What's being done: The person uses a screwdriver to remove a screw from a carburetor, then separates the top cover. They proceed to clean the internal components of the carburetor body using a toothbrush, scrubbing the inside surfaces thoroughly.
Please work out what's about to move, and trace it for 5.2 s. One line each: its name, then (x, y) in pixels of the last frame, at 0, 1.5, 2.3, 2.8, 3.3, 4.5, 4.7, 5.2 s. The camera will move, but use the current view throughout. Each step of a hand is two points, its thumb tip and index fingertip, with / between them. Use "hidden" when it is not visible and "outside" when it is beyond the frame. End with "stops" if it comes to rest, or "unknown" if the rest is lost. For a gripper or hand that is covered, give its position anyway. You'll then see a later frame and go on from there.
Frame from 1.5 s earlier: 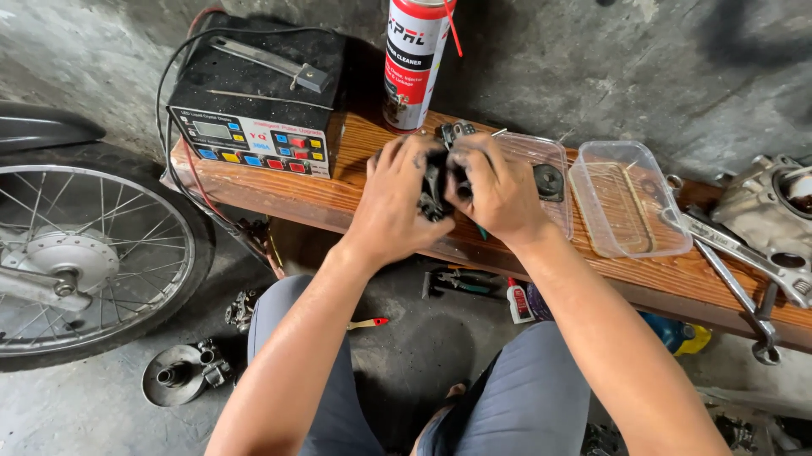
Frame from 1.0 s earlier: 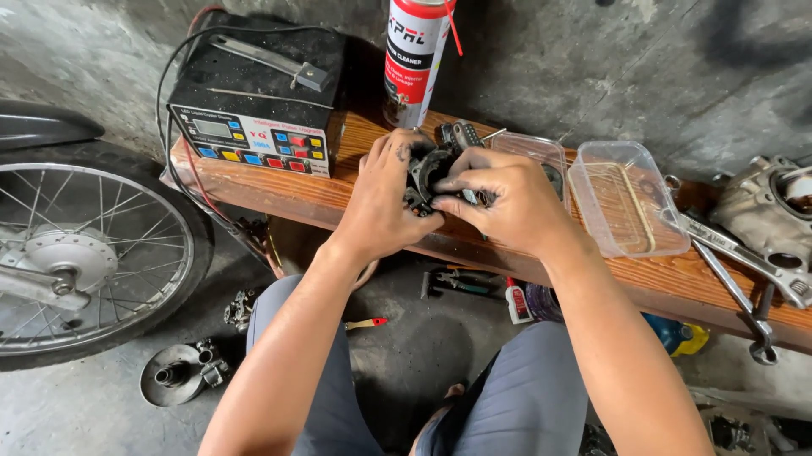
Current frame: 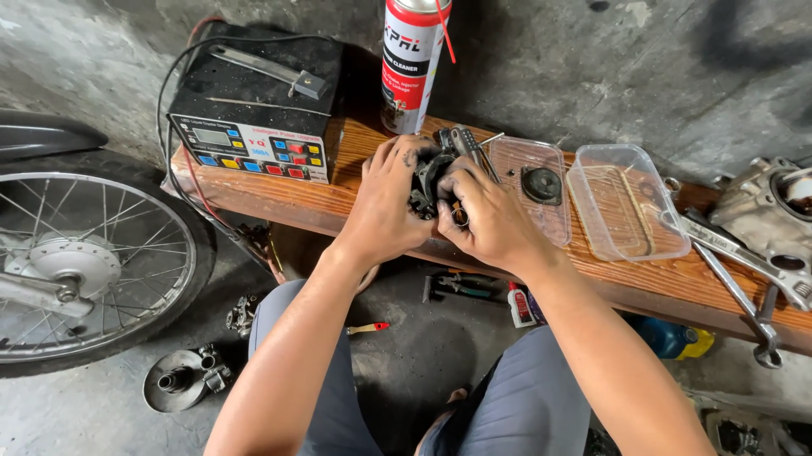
grey metal carburetor body: (429, 185) (389, 179) (391, 173) (404, 172) (410, 173) (411, 173) (409, 171) (387, 176)
black rubber diaphragm with slide: (434, 176) (392, 173) (385, 178) (398, 181) hidden hidden hidden (376, 183)
left hand: (435, 212)/(436, 155) (406, 199)/(402, 175) (404, 191)/(401, 185) (412, 204)/(404, 200) (424, 208)/(406, 188) (430, 208)/(410, 186) (409, 205)/(399, 183) (392, 190)/(391, 186)
right hand: (434, 208)/(444, 196) (441, 185)/(433, 174) (418, 193)/(415, 181) (426, 198)/(422, 186) (426, 197)/(422, 187) (425, 198)/(422, 192) (426, 198)/(424, 192) (407, 189)/(406, 183)

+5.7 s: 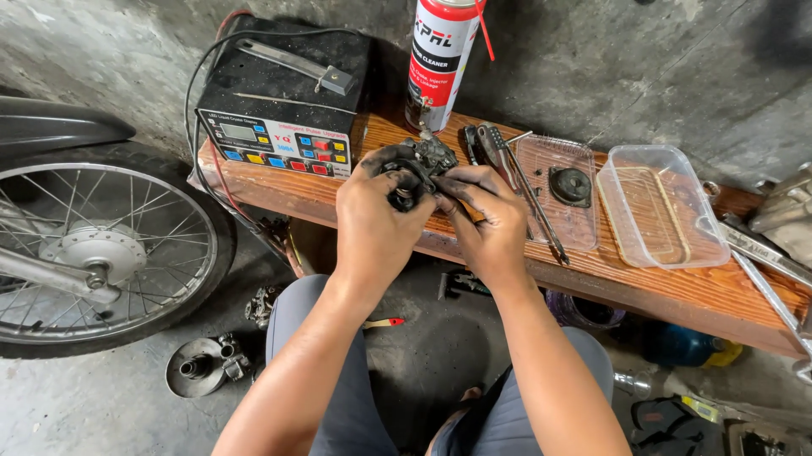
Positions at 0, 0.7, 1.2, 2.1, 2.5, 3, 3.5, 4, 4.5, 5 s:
grey metal carburetor body: (414, 174) (411, 176) (433, 187) (443, 187) stops
black rubber diaphragm with slide: (403, 181) (399, 184) (439, 189) (457, 186) stops
left hand: (424, 193)/(422, 190) (419, 189)/(420, 185) (436, 218)/(438, 141) (455, 228)/(455, 154) stops
right hand: (437, 190)/(435, 185) (443, 191)/(434, 187) (461, 195)/(471, 191) (476, 187)/(481, 185) (478, 188)/(480, 179) (462, 177)/(481, 173) (474, 179)/(475, 180) (472, 170)/(469, 173) (465, 173)/(469, 168) (476, 174)/(468, 175)

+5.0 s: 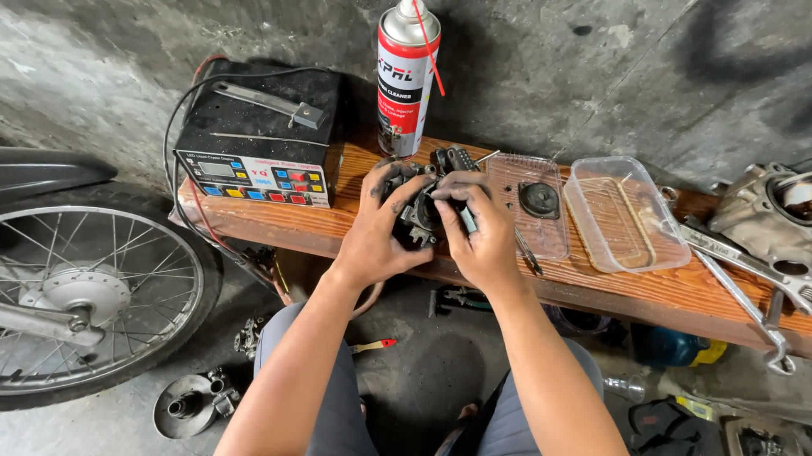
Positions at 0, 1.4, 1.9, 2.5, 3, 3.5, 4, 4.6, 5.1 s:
right hand: (442, 195)/(435, 197) (433, 210)/(433, 208) (443, 211)/(438, 208) (425, 213)/(429, 207) (428, 214)/(423, 208) (430, 217)/(433, 213) (421, 220)/(423, 210) (433, 216)/(426, 214) (428, 215)/(451, 224)

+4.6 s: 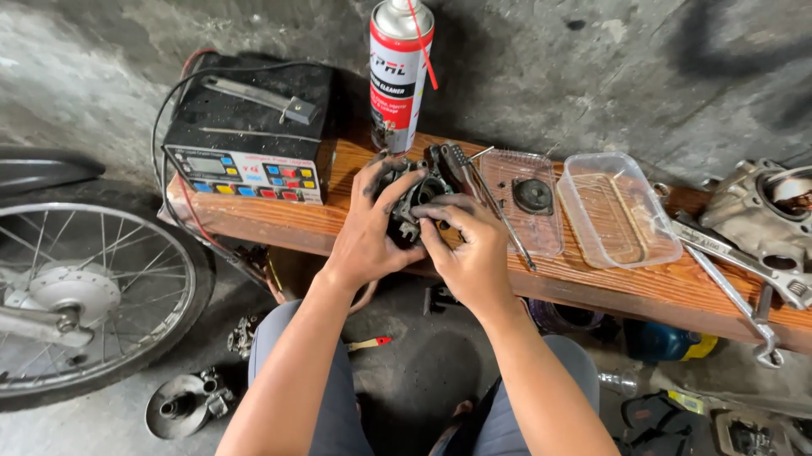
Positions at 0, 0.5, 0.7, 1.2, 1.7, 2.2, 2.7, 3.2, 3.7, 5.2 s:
grey metal carburetor body: (409, 203) (408, 204) (409, 201) (413, 201) (411, 203) (414, 197) (421, 197) (422, 202) stops
left hand: (431, 240)/(425, 173) (428, 237)/(426, 187) (425, 236)/(423, 196) (428, 239)/(425, 204) (428, 240)/(428, 203) (430, 231)/(420, 196) (427, 230)/(408, 190) (405, 212)/(405, 210) (413, 215)/(414, 213) (406, 226)/(403, 201)
right hand: (426, 213)/(419, 212) (422, 213)/(445, 222) (430, 211)/(460, 215) (416, 225)/(439, 220) (422, 218)/(436, 208) (446, 222)/(457, 184) (411, 230)/(447, 176) (402, 242)/(435, 175) (411, 242)/(441, 178) (408, 246)/(436, 175)

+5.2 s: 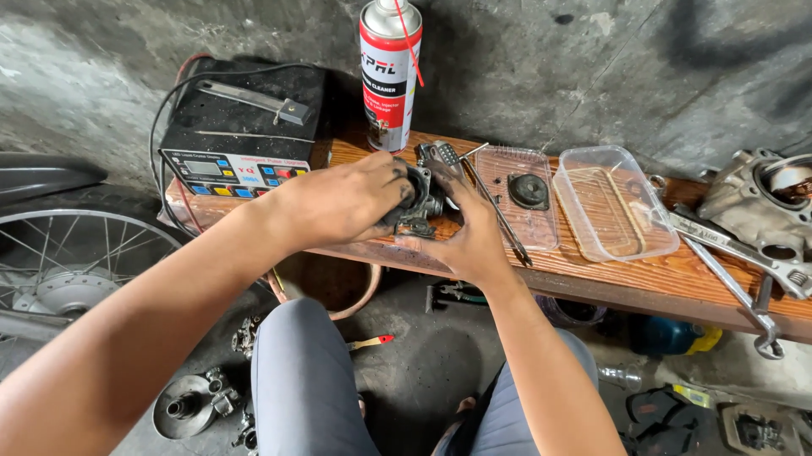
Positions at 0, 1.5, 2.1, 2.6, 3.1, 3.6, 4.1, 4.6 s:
left hand: (397, 219)/(394, 195) (400, 214)/(402, 208) (401, 213)/(400, 194) (399, 230)/(398, 200) (401, 210)/(388, 183) (395, 200)/(392, 204) (399, 194)/(395, 193) (406, 201)/(406, 182)

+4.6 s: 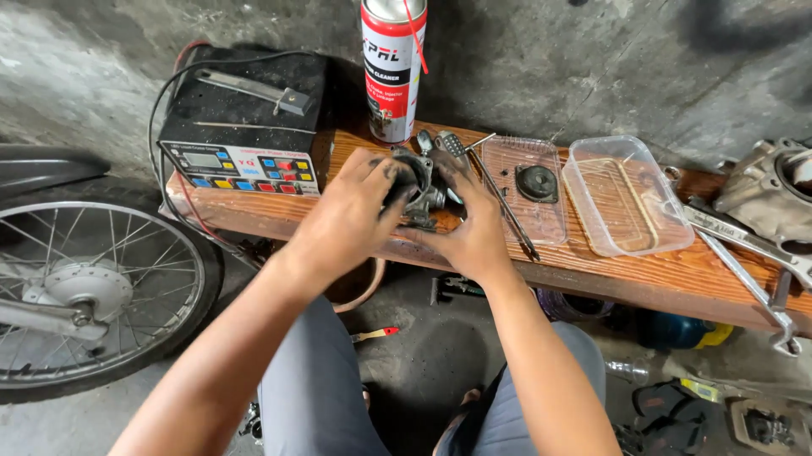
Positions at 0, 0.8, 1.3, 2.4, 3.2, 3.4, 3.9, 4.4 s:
black rubber diaphragm with slide: (405, 176) (412, 179) (408, 180) (404, 173) (405, 184) (405, 186) (425, 188) (442, 185)
left hand: (408, 196)/(408, 177) (408, 199)/(401, 190) (408, 198)/(416, 162) (412, 196)/(405, 156) (407, 170)/(416, 158) (409, 164)/(415, 158) (426, 244)/(425, 149) (425, 224)/(426, 153)
right hand: (397, 228)/(428, 158) (399, 233)/(433, 166) (395, 231)/(427, 161) (396, 229)/(430, 161) (391, 230)/(425, 158) (421, 201)/(432, 150) (425, 182)/(433, 174) (453, 163)/(457, 165)

